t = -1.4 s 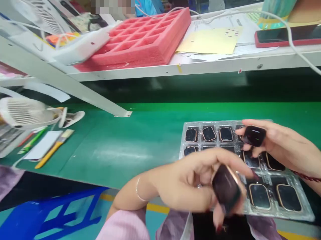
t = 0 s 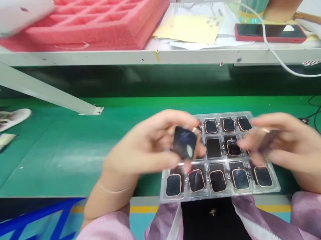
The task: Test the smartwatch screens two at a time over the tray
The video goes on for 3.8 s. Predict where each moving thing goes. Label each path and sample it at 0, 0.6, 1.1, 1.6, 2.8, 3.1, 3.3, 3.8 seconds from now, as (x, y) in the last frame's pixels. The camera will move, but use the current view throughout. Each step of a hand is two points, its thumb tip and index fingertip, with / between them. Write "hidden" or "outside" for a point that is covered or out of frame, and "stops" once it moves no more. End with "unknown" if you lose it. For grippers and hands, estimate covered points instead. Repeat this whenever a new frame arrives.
rose-gold square smartwatch: (185, 143) (206, 129) (204, 127) (210, 128) (213, 133) (210, 126) (209, 131) (201, 140)
rose-gold square smartwatch: (266, 141) (230, 130) (228, 129) (227, 127) (227, 129) (228, 127) (231, 130) (220, 140)
left hand: (200, 159)/(207, 121) (212, 138)/(213, 126) (210, 135)/(212, 120) (211, 134)/(213, 114) (216, 138)/(216, 121) (212, 134)/(214, 119) (211, 137)/(215, 124) (205, 139)/(207, 138)
right hand: (242, 141)/(230, 117) (228, 136)/(218, 127) (228, 137)/(217, 121) (231, 132)/(220, 120) (231, 136)/(220, 121) (229, 134)/(220, 120) (229, 136)/(220, 125) (215, 138)/(215, 140)

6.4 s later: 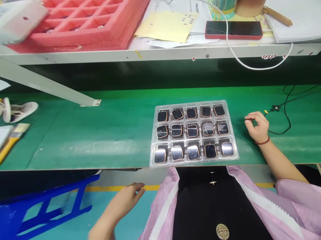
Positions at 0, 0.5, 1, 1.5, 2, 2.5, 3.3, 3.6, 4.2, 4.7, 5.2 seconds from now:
rose-gold square smartwatch: (208, 129) (209, 128) (193, 101) (197, 107) (195, 110) (194, 109) (195, 111) (194, 110) (194, 109) (193, 109) (195, 112)
rose-gold square smartwatch: (223, 127) (224, 128) (211, 105) (211, 104) (210, 107) (211, 107) stops
left hand: (148, 187)/(149, 188) (212, 130)/(210, 123) (194, 100)/(197, 93) (198, 107)/(202, 101) (196, 115)/(200, 105) (198, 114)/(199, 106) (198, 112)/(200, 108) (198, 112)/(200, 108) (195, 112)/(199, 107) (198, 114)/(199, 103) (196, 107)/(201, 107)
right hand: (246, 121)/(245, 121) (222, 131)/(224, 127) (214, 104)/(208, 97) (214, 105)/(206, 100) (209, 113)/(203, 103) (208, 111)/(204, 105) (207, 108)/(204, 104) (207, 109)/(204, 106) (209, 111)/(204, 107) (208, 115)/(202, 105) (211, 105)/(204, 106)

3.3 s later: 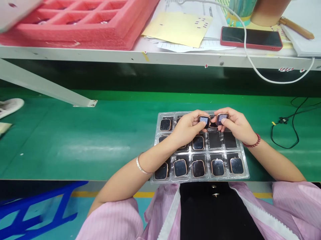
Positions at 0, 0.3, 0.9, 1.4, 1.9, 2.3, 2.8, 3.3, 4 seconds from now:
right hand: (218, 120)/(214, 115) (217, 121)/(214, 116) (219, 122)/(213, 117) (218, 127)/(212, 116) (222, 117)/(213, 117) (219, 124)/(213, 115) stops

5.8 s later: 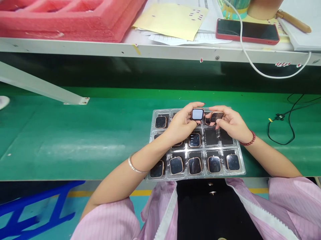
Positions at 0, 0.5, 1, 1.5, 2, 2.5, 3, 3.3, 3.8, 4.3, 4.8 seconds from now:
rose-gold square smartwatch: (198, 114) (197, 114) (197, 115) (197, 109) (202, 117) (203, 117) (202, 117) (199, 117) (212, 135) stops
rose-gold square smartwatch: (217, 117) (216, 114) (217, 117) (214, 112) (212, 119) (213, 119) (215, 118) (217, 120) (230, 141) (227, 145) (223, 151)
rose-gold square smartwatch: (157, 169) (157, 169) (157, 169) (157, 169) (157, 169) (157, 169) (157, 169) (157, 169) (157, 169) (159, 166) (158, 138)
rose-gold square smartwatch: (177, 165) (177, 165) (177, 165) (177, 165) (177, 165) (177, 165) (177, 165) (177, 165) (177, 165) (177, 165) (183, 159)
left hand: (195, 125)/(204, 106) (195, 125)/(205, 106) (200, 121)/(205, 108) (200, 116)/(201, 98) (203, 122)/(204, 105) (204, 123)/(205, 110) (204, 123)/(204, 111) (203, 122)/(204, 112) (215, 136)/(214, 136) (158, 164)/(159, 160) (163, 146)/(164, 137)
right hand: (214, 121)/(208, 110) (216, 123)/(209, 107) (215, 122)/(208, 110) (215, 118)/(209, 101) (211, 125)/(206, 111) (211, 125)/(206, 111) (212, 123)/(207, 109) (214, 121)/(207, 111) (228, 135)/(226, 134) (213, 153)/(209, 149) (178, 165)/(177, 163)

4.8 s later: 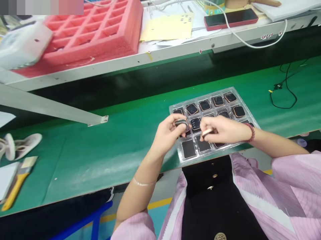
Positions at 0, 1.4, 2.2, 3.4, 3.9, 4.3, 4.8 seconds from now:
rose-gold square smartwatch: (181, 123) (198, 101) (198, 105) stops
rose-gold square smartwatch: (207, 133) (210, 100) (214, 100) stops
left hand: (188, 124)/(186, 120) (200, 108)/(200, 95) (203, 105)/(202, 100) (204, 106)/(204, 100) (199, 105)/(201, 99) (202, 108)/(201, 100) (204, 104)/(202, 97)
right hand: (205, 137)/(204, 134) (211, 105)/(201, 97) (211, 103)/(206, 100) (209, 102)/(206, 102) (212, 104)/(205, 102) (213, 109)/(203, 103) (211, 107)/(204, 100)

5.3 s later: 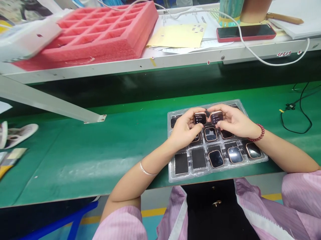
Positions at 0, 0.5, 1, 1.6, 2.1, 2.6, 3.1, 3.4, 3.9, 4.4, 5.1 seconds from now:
left hand: (204, 124)/(205, 112) (205, 122)/(205, 116) (205, 123)/(206, 116) (202, 121)/(202, 112) (202, 125)/(203, 111) (203, 122)/(203, 112) (200, 125)/(202, 108) (204, 122)/(203, 111) (204, 123)/(202, 109) (204, 118)/(203, 113) (205, 117)/(203, 119)
right hand: (216, 125)/(207, 113) (214, 122)/(208, 120) (214, 122)/(208, 120) (215, 124)/(205, 115) (217, 124)/(206, 116) (216, 124)/(205, 117) (217, 125)/(205, 114) (215, 123)/(206, 115) (216, 125)/(206, 116) (216, 123)/(206, 117) (214, 120)/(209, 120)

